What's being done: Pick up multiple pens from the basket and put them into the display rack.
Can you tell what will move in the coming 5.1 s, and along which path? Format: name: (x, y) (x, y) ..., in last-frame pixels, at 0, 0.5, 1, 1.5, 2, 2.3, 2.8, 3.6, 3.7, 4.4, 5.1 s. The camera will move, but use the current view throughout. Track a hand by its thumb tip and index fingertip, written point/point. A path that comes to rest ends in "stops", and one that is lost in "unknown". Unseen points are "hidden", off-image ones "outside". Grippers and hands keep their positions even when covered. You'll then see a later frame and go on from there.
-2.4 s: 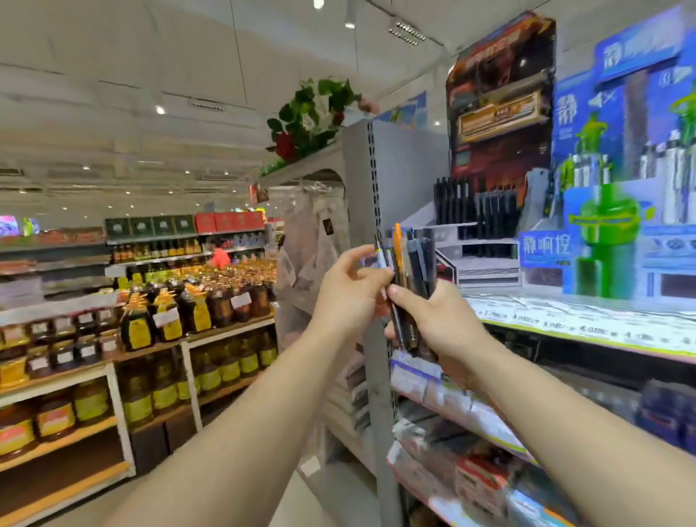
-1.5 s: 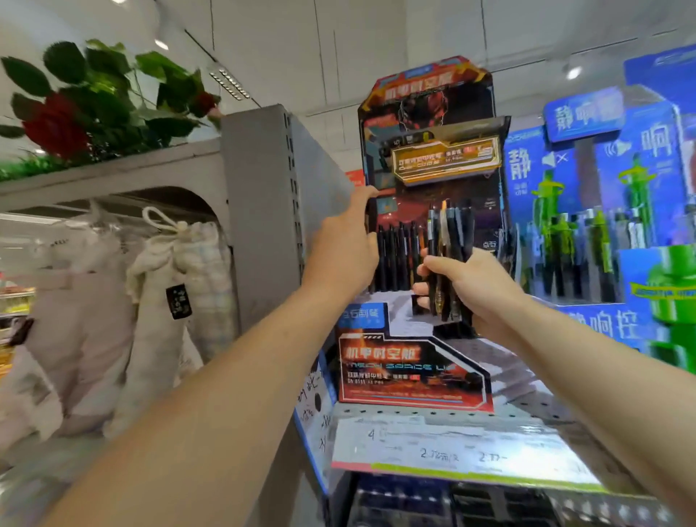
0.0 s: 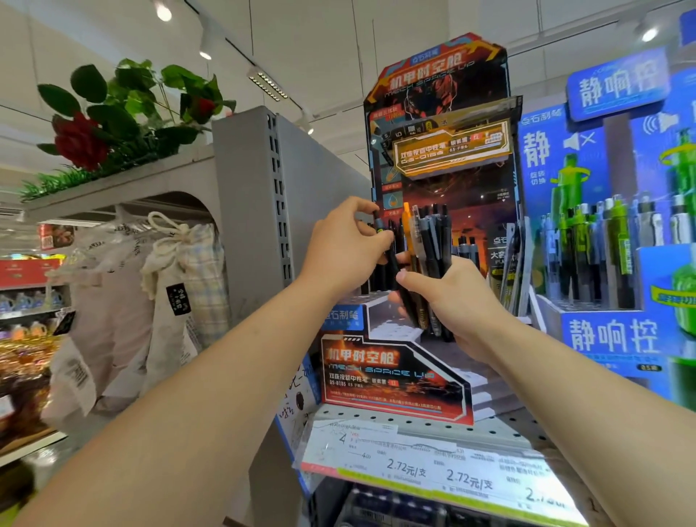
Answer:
bunch of assorted pens: (431, 266) (438, 268) (438, 271) (435, 268) (443, 268) (452, 270) (444, 270) (439, 270) (437, 268) (445, 269) (436, 273)
black pen: (386, 250) (362, 246) (372, 256) hidden hidden hidden hidden hidden hidden (374, 254) (374, 254)
orange pen: (414, 264) (424, 270) (422, 275) (416, 271) (388, 254) (368, 243) (380, 248) (387, 258) stops
black pen: hidden hidden hidden hidden hidden hidden hidden (416, 264) (410, 265) (356, 238) (366, 251)
left hand: (389, 230)/(380, 207) (357, 213)/(349, 184) (370, 248)/(377, 204) (380, 242)/(376, 199) (379, 226)/(367, 192) (355, 214)/(348, 191) (370, 220)/(370, 192) (380, 234)/(386, 206) (391, 228)/(394, 212) (352, 214)/(345, 179) (358, 256)/(356, 210)
right hand: (398, 271)/(397, 258) (411, 269)/(410, 266) (410, 273)/(411, 270) (405, 271)/(406, 265) (414, 261)/(407, 259) (428, 261)/(431, 265) (422, 267)/(423, 265) (409, 262)/(408, 257) (403, 264)/(402, 256) (422, 261)/(418, 259) (409, 267)/(409, 259)

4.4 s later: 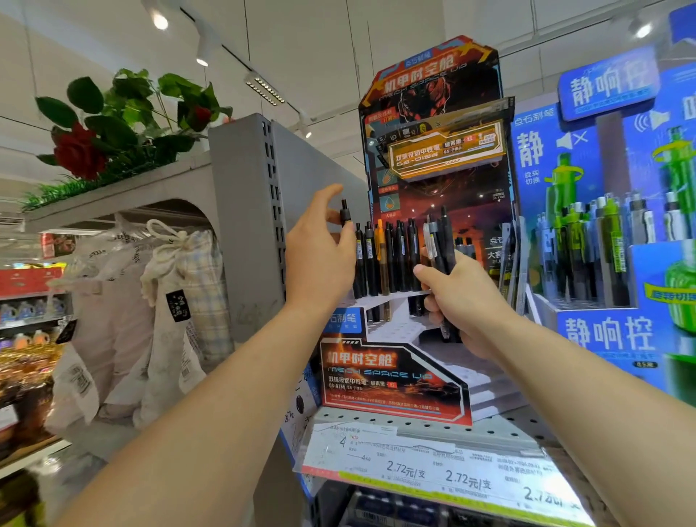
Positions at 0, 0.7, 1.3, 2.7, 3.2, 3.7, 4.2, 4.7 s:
bunch of assorted pens: (442, 269) (433, 274) (428, 274) (425, 256) (435, 260) (427, 261) (435, 268) (428, 263)
black pen: (350, 241) (362, 253) (371, 256) (371, 256) (371, 256) (371, 256) hidden hidden
translucent gray pen: hidden (425, 280) (419, 279) (381, 233) (366, 240) (364, 249) (366, 258) (366, 258)
black pen: hidden hidden hidden hidden hidden hidden (420, 282) (383, 265)
left hand: (348, 217)/(340, 182) (355, 258)/(352, 213) (365, 250)/(355, 206) (360, 216)/(346, 182) (356, 216)/(356, 184) (359, 239)/(358, 201) (373, 246)/(367, 202) (366, 221)/(351, 182)
right hand: (419, 262)/(415, 260) (406, 268)/(406, 260) (402, 265)/(395, 266) (400, 253)/(394, 267) (409, 253)/(418, 254) (414, 268)/(408, 264) (409, 262)/(405, 258) (401, 258)/(396, 248)

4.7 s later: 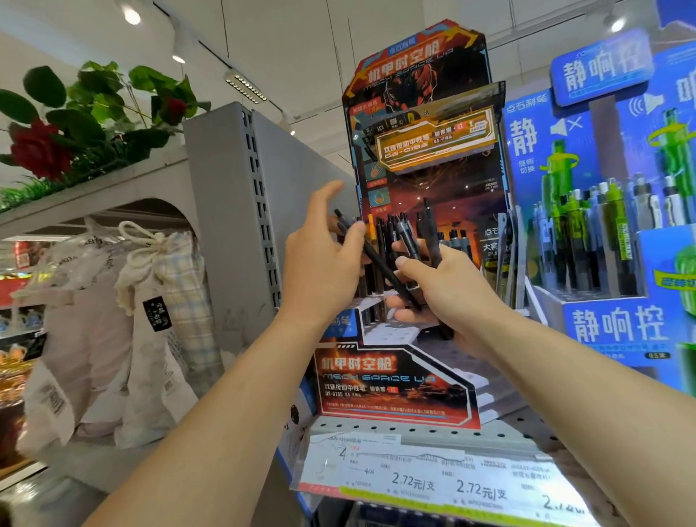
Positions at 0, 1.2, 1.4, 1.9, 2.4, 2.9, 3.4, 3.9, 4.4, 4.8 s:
bunch of assorted pens: (424, 259) (418, 265) (417, 263) (404, 259) (419, 247) (405, 258) hidden hidden hidden hidden
black pen: (377, 262) (370, 254) (366, 250) hidden hidden hidden hidden hidden hidden hidden
black pen: hidden hidden (400, 252) (371, 242) (330, 224) (337, 243) (334, 247) (339, 246) (345, 251) (342, 255)
left hand: (358, 217)/(340, 175) (377, 257)/(370, 203) (376, 254)/(366, 197) (367, 225)/(366, 228) (324, 199)/(314, 168) (329, 208)/(329, 180) (322, 204)/(317, 166) (334, 209)/(331, 187) (358, 261)/(340, 210) (364, 247)/(321, 205)
right hand: (396, 255)/(390, 243) (406, 268)/(405, 276) (402, 265)/(398, 280) (377, 260)/(365, 260) (400, 256)/(395, 257) (397, 257)/(403, 223) (386, 264)/(387, 229) (393, 269)/(396, 229) (389, 273)/(385, 231) (393, 258)/(386, 236)

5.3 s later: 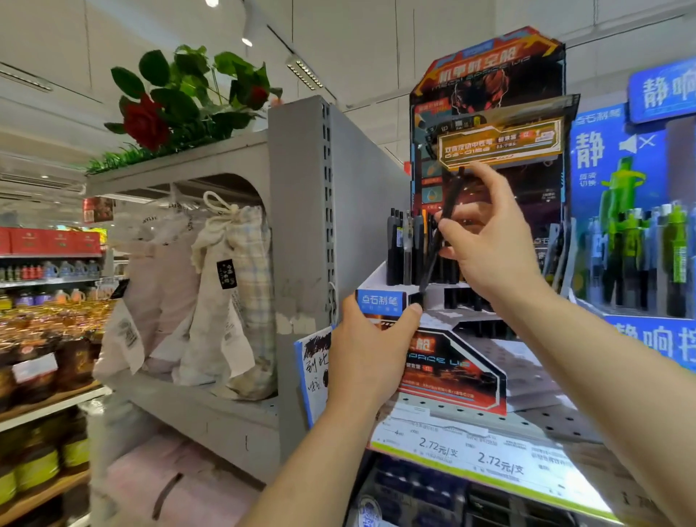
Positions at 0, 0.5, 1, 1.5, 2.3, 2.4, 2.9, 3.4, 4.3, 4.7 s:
black pen: (440, 230) (409, 222) (408, 244) (414, 245) hidden hidden hidden hidden hidden hidden
left hand: (413, 302)/(382, 300) (418, 305)/(385, 303) (412, 312)/(386, 290) (409, 320)/(388, 286) (439, 353)/(386, 296) (639, 443)/(591, 363) unknown
right hand: (441, 219)/(465, 162) (402, 220)/(411, 158) (402, 246)/(406, 187) (408, 246)/(410, 191) (682, 409)/(683, 308) outside unknown

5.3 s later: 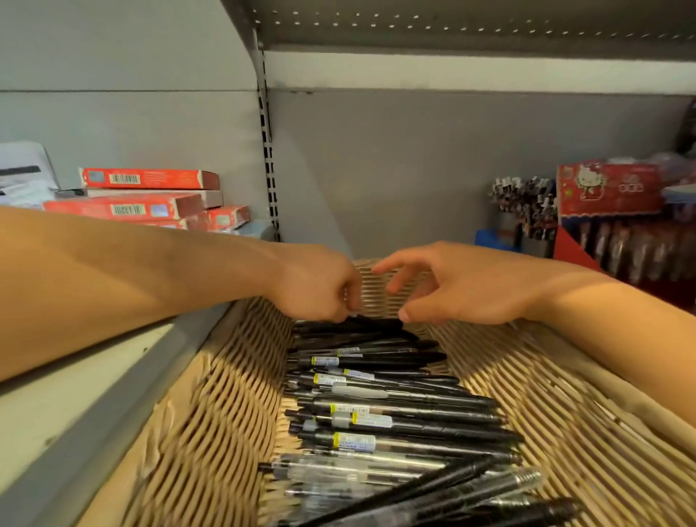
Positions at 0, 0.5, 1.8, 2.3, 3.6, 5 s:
bunch of black pens: hidden (423, 296) (424, 302) (427, 304) (436, 305) (437, 294)
black pen: hidden (343, 333) (343, 333) (343, 333) (406, 295) hidden
left hand: (350, 310)/(357, 307) (344, 306)/(355, 296) (409, 272)/(410, 261) (380, 261)/(394, 252) (393, 278)/(405, 266) (397, 265)/(392, 277)
right hand: (392, 313)/(363, 267) (404, 286)/(399, 289) (395, 287)/(388, 277) (396, 289)/(404, 292) (394, 301)/(396, 291) (400, 286)/(402, 274)

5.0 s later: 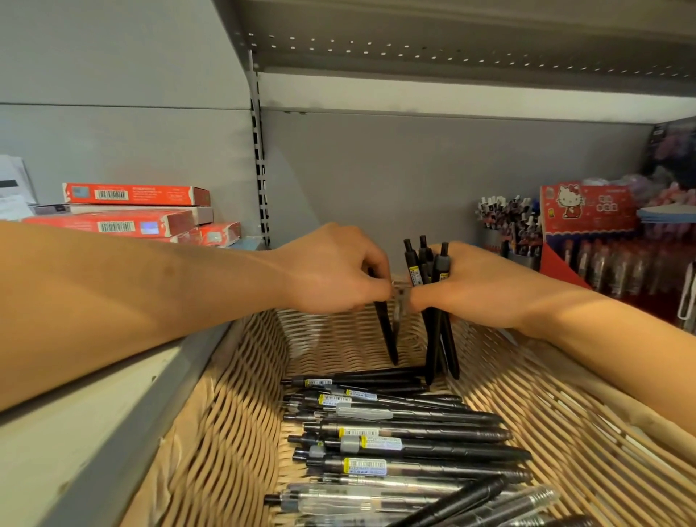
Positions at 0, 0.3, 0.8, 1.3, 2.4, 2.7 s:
bunch of black pens: (436, 310) (425, 321) (429, 309) (434, 301) (436, 310) (434, 321)
black pen: (384, 317) (395, 319) (410, 308) hidden hidden hidden
left hand: (396, 281)/(390, 293) (400, 305)/(408, 295) (399, 352)/(403, 347) (384, 373)/(381, 382) (364, 314)/(366, 319) (342, 371)/(343, 370)
right hand: (399, 302)/(401, 290) (392, 323)/(380, 303) (392, 301)/(399, 295) (400, 296)/(394, 283) (401, 318)/(402, 301) (399, 340)/(398, 323)

